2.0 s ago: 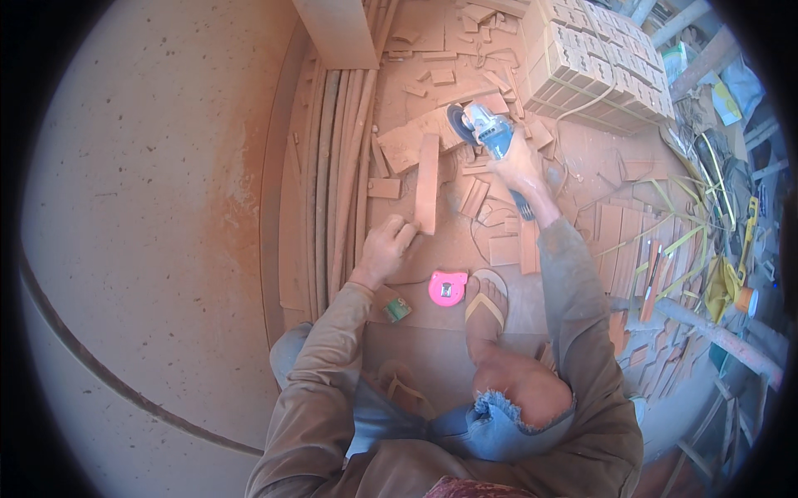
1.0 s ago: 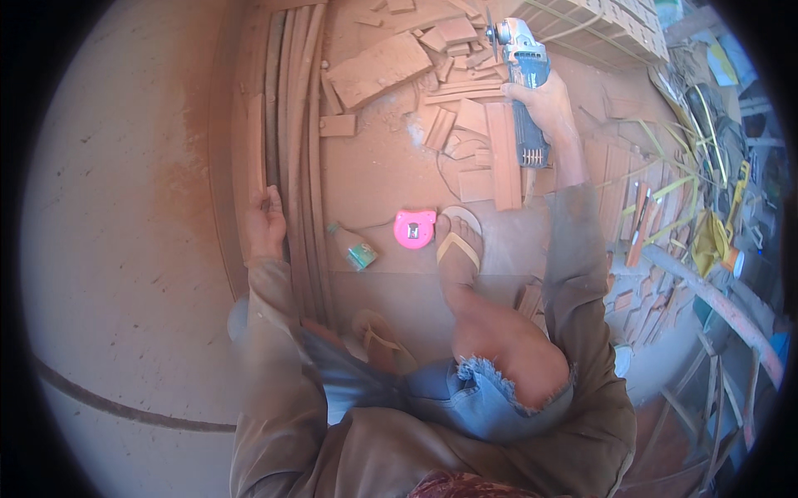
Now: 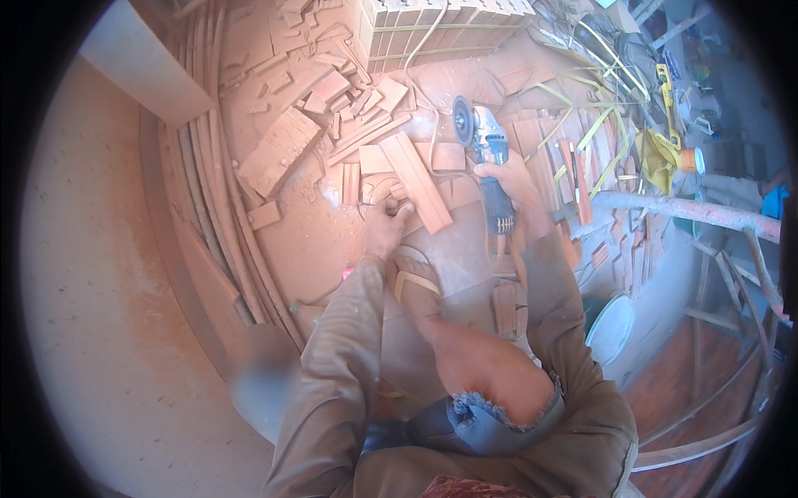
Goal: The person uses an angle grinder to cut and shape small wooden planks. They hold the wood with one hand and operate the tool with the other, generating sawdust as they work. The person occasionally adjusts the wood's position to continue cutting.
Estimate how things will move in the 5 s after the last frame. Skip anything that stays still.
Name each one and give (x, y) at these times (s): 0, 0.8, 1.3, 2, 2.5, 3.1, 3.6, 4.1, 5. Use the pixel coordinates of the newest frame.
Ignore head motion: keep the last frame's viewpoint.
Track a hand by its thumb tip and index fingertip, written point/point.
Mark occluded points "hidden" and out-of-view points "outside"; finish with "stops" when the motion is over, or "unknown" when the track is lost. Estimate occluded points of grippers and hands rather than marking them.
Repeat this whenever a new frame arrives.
blue angle grinder: (490, 159) (467, 132) (410, 117) (325, 120) (298, 119) (294, 116) (294, 115) (291, 115) (300, 118)
wider grooved reddish-brown plank: (415, 182) (306, 166) (271, 160) stops
left hand: (408, 206)/(400, 208) (325, 174)/(328, 175) (298, 165)/(307, 173) (318, 176)/(331, 179) (324, 171)/(333, 180) stops
right hand: (479, 168)/(481, 154) (463, 143)/(459, 130) (408, 133)/(406, 120) (318, 134)/(318, 124) (294, 135)/(294, 124) (289, 129)/(292, 124) (289, 129)/(291, 121) (285, 128)/(288, 121) (294, 132)/(295, 124)

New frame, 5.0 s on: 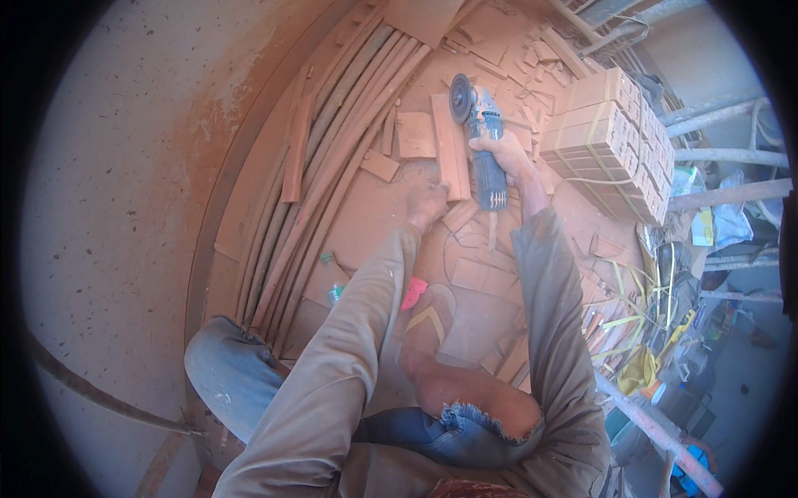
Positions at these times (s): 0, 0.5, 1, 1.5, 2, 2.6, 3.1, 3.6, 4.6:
blue angle grinder: (484, 137) (487, 152) (489, 160) (493, 177) (497, 193) (495, 210) (497, 227) (499, 240) (493, 178)
right hand: (472, 141)/(474, 134) (476, 158)/(477, 148) (479, 170)/(481, 160) (483, 187)/(485, 171) (485, 202)/(489, 187) (486, 221)/(489, 207) (487, 235)/(491, 219) (489, 253)/(491, 232) (481, 184)/(484, 171)

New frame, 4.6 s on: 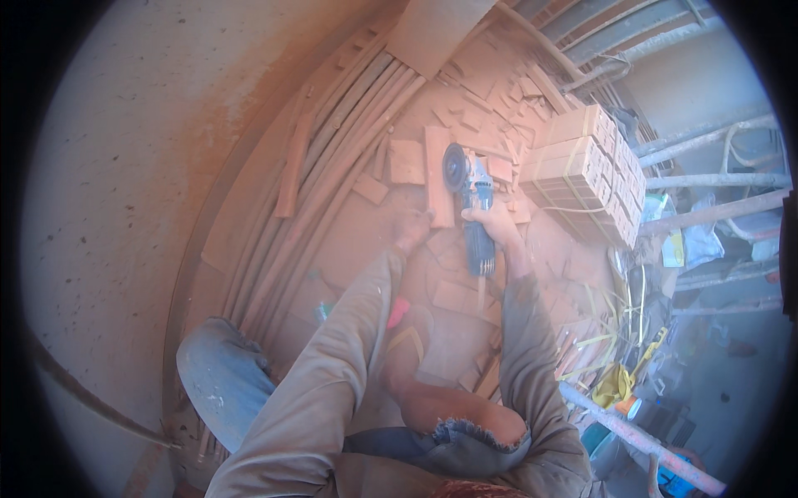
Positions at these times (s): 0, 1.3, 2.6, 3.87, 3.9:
blue angle grinder: (475, 205) (470, 155) (472, 158) (474, 184) (473, 183)
right hand: (464, 211)/(466, 199) (459, 158)/(460, 154) (460, 161)/(461, 156) (464, 188)/(467, 182) (464, 187)/(467, 181)

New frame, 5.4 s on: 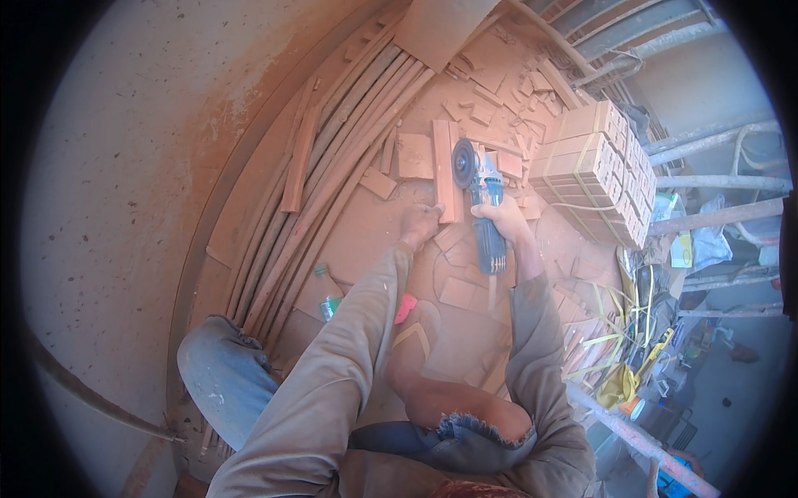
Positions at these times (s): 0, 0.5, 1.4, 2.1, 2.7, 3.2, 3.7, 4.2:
blue angle grinder: (485, 203) (484, 179) (480, 165) (485, 211) (483, 189) (481, 175) (482, 183) (488, 213)
right hand: (475, 208)/(477, 199) (473, 183)/(475, 177) (468, 167)/(470, 161) (477, 217)/(479, 207) (473, 193)/(475, 185) (471, 180)/(473, 172) (471, 186)/(474, 177) (477, 218)/(481, 209)

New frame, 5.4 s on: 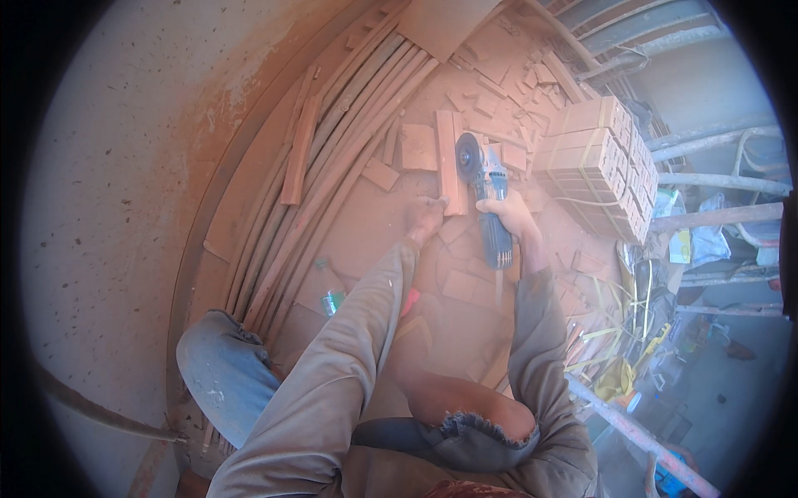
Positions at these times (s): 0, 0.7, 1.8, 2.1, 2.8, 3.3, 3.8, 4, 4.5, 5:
blue angle grinder: (489, 197) (489, 199) (493, 210) (495, 218) (489, 191) (496, 219) (496, 222) (495, 215) (499, 211) (511, 205)
wider grooved reddish-brown plank: (450, 163) (449, 163) (452, 163) (451, 161) (450, 161) (453, 162) (450, 162) (451, 162) (448, 152) (450, 136)
left hand: (447, 198)/(440, 210) (445, 198)/(440, 209) (448, 199)/(443, 211) (449, 198)/(445, 212) (446, 198)/(443, 209) (448, 197)/(446, 208) (450, 197)/(448, 210) (450, 198)/(446, 211) (443, 189)/(436, 197) (446, 172)/(437, 184)
right hand: (481, 202)/(482, 195) (480, 205)/(481, 194) (484, 218)/(485, 205) (485, 225)/(485, 211) (478, 198)/(479, 184) (487, 229)/(489, 210) (487, 231)/(489, 212) (486, 222)/(485, 205) (494, 220)/(494, 202) (502, 210)/(503, 192)

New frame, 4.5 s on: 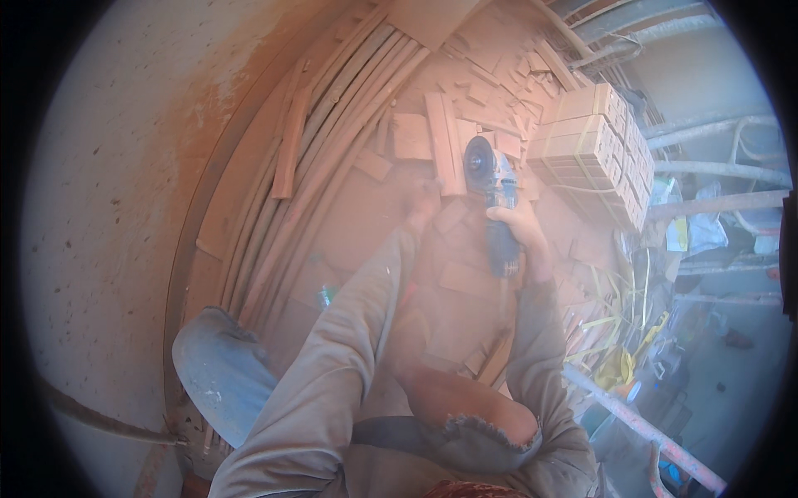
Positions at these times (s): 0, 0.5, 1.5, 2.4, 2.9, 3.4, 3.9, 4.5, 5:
blue angle grinder: (497, 202) (509, 196) (494, 184) (497, 196) (492, 176) (487, 164) (495, 187) (493, 183) (490, 174)
wider grooved reddish-brown plank: (445, 144) (448, 128) stops
left hand: (441, 181)/(434, 190) (444, 163)/(435, 176) stops
right hand: (493, 211)/(493, 193) (501, 201)/(501, 183) (485, 189)/(484, 175) (486, 201)/(486, 187) (482, 181)/(481, 173) (477, 169)/(479, 163) (484, 192)/(485, 181) (483, 189)/(483, 177) (479, 179)/(480, 171)

